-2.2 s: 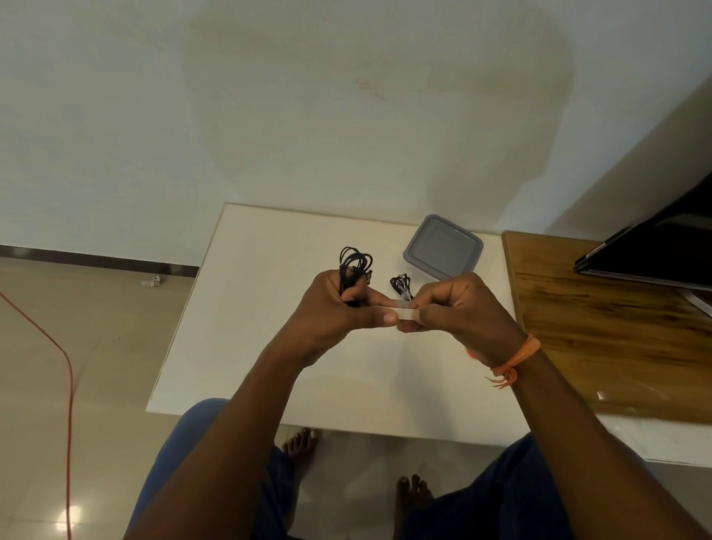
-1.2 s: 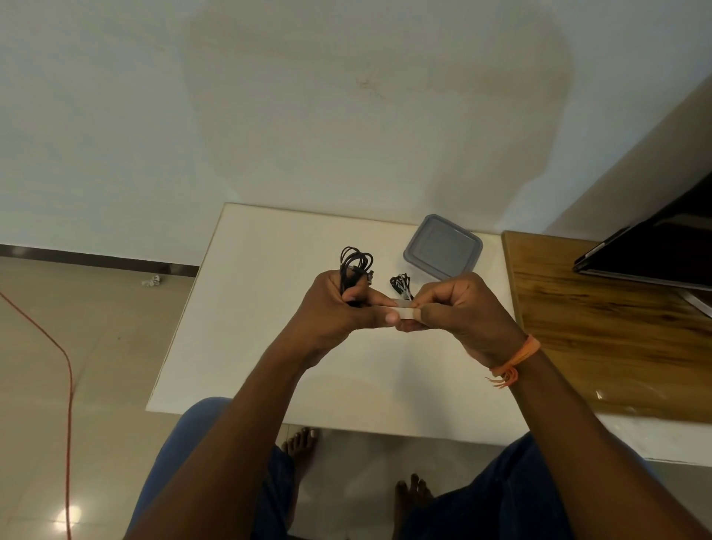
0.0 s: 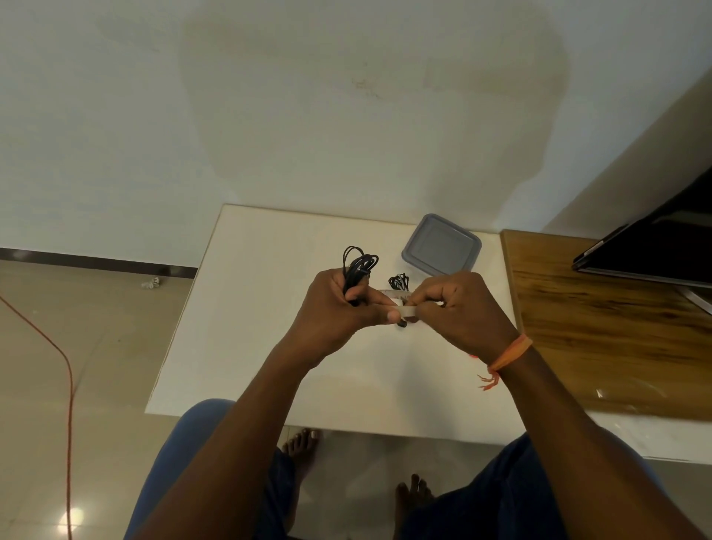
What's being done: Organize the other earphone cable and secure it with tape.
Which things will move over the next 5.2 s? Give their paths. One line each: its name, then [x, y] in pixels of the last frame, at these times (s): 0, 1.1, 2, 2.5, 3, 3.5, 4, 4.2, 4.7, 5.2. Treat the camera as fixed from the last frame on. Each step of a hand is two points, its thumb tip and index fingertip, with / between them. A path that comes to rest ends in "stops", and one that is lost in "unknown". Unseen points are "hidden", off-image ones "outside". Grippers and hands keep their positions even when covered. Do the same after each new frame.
coiled black earphones: [355, 275] [349, 270] [355, 272] [353, 270] [348, 267] [332, 263] [351, 254] [370, 275] [374, 284] [365, 282]
clear tape roll: [400, 304] [399, 296] [398, 292] [398, 292] [394, 289] [396, 298] [393, 264] [395, 265] [401, 265] [399, 276]
left hand: [393, 316]/[355, 308] [390, 310]/[347, 301] [396, 310]/[373, 315] [395, 308]/[364, 310] [393, 304]/[375, 311] [382, 297]/[360, 303] [388, 254]/[391, 242] [391, 271]/[392, 269] [378, 278]/[373, 294] [378, 286]/[374, 300]
right hand: [410, 302]/[402, 310] [413, 298]/[402, 296] [408, 295]/[402, 292] [413, 294]/[402, 287] [410, 291]/[400, 280] [411, 292]/[402, 294] [404, 274]/[396, 265] [403, 276]/[396, 269] [406, 280]/[393, 278] [403, 286]/[390, 282]

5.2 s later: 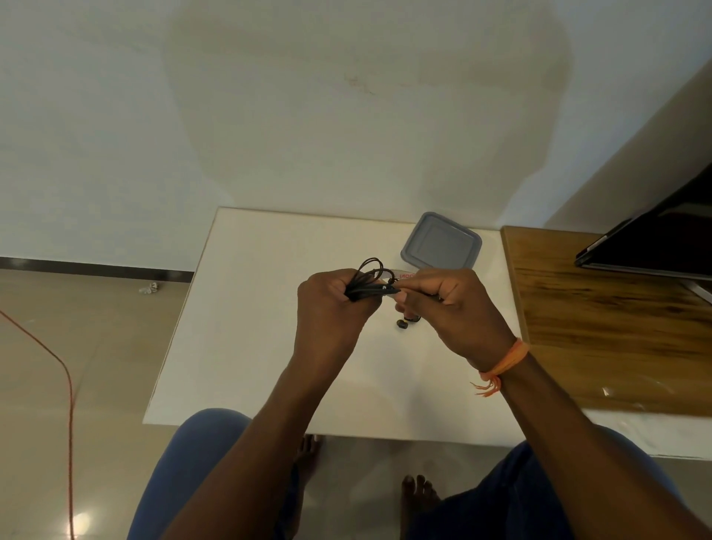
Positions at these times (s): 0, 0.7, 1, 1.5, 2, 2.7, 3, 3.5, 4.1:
coiled black earphones: [363, 286] [362, 288] [358, 284] [362, 288] [364, 287] [363, 286] [357, 281] [366, 285] [380, 288]
clear tape roll: [398, 278] [397, 284] [394, 286] [397, 291] [399, 287] [399, 290] [400, 283] [407, 291] hidden
left hand: [376, 290]/[373, 304] [383, 285]/[378, 294] [381, 284]/[379, 287] [387, 288]/[370, 311] [388, 284]/[383, 302] [380, 293]/[379, 301] [388, 276]/[378, 296] [388, 285]/[385, 275] [383, 292]/[376, 282]
right hand: [403, 289]/[389, 285] [404, 281]/[394, 281] [399, 285]/[390, 289] [390, 288]/[380, 290] [394, 279]/[388, 281] [395, 283]/[386, 285] [393, 278]/[382, 277] [390, 285]/[381, 285] [400, 299]/[384, 297]

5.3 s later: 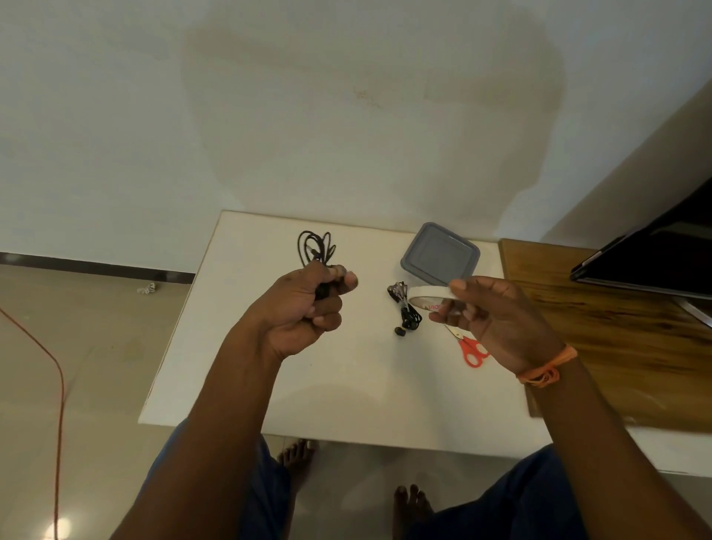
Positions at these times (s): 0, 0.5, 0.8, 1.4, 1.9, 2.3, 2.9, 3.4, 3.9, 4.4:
coiled black earphones: [320, 267] [323, 285] [339, 296] [356, 294] [367, 282] [352, 266] [343, 256] [343, 261] stops
clear tape roll: [432, 298] [414, 347] [407, 354] [384, 357] [380, 351] [378, 337] [363, 330] [364, 319] [352, 331] [356, 336]
orange-handled scissors: [467, 346] [467, 346] [467, 346] [470, 349] [471, 348] [491, 394] [417, 388] [394, 352] [382, 347] [380, 341]
left hand: [336, 277]/[340, 278] [337, 304]/[337, 316] [348, 311]/[334, 320] [364, 314]/[355, 320] [377, 302]/[380, 315] [368, 285]/[369, 297] [360, 274]/[369, 287] [362, 281]/[371, 292] stops
right hand: [456, 288]/[464, 308] [431, 351]/[430, 354] [420, 375]/[416, 372] [470, 354]/[481, 351] [455, 339]/[452, 357] [423, 354]/[415, 367] [372, 375]/[413, 387] [363, 350]/[401, 343] [361, 348]/[396, 352] [366, 344]/[394, 358]

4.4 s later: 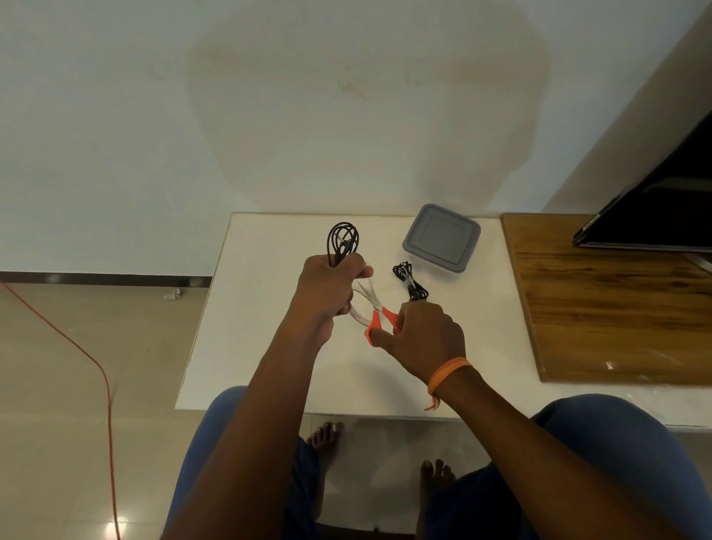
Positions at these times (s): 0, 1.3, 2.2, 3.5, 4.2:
coiled black earphones: [340, 247] [355, 262] [370, 278] [387, 284] [390, 290]
clear tape roll: [359, 312] [382, 307] stops
orange-handled scissors: [378, 312] [466, 313] [463, 341] hidden hidden
left hand: [357, 263]/[368, 272] [371, 272]/[372, 276] [385, 291]/[384, 299] [403, 285]/[392, 314] [394, 282]/[401, 304]
right hand: [372, 321]/[400, 332] [475, 328]/[477, 326] [396, 303]/[395, 301] [400, 294]/[390, 298] [417, 265]/[404, 275]

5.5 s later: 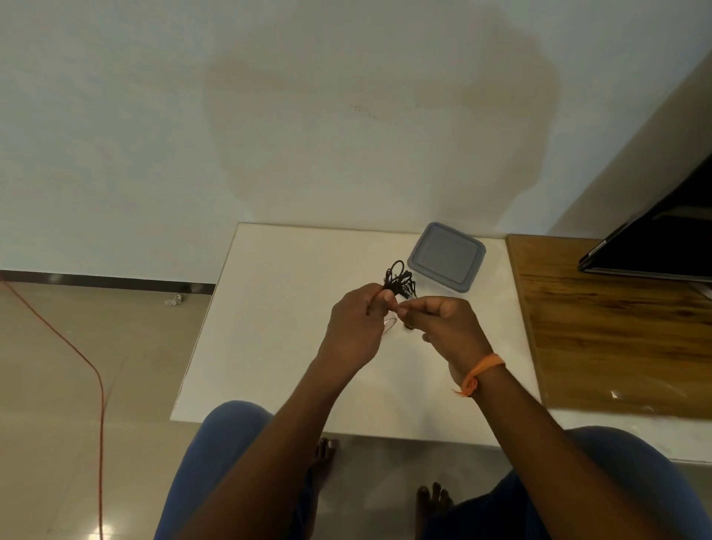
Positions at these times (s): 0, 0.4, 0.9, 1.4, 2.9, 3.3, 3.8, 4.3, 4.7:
coiled black earphones: [392, 292] [400, 292] [405, 293] [415, 300] [404, 330] [436, 362] [422, 348] [439, 348] [422, 319]
left hand: [382, 288]/[395, 309] [393, 293]/[408, 311] [393, 293]/[405, 297] [401, 299]/[412, 298] [397, 329]/[389, 350] [427, 357]/[419, 377] [409, 327]/[425, 356] [435, 320]/[427, 358] [413, 298]/[430, 324]
right hand: [398, 310]/[395, 305] [400, 315]/[396, 308] [405, 309]/[403, 307] [403, 318]/[402, 311] [416, 344]/[409, 320] [430, 340]/[426, 338] [435, 323]/[433, 335] [439, 327]/[434, 334] [424, 315]/[409, 284]

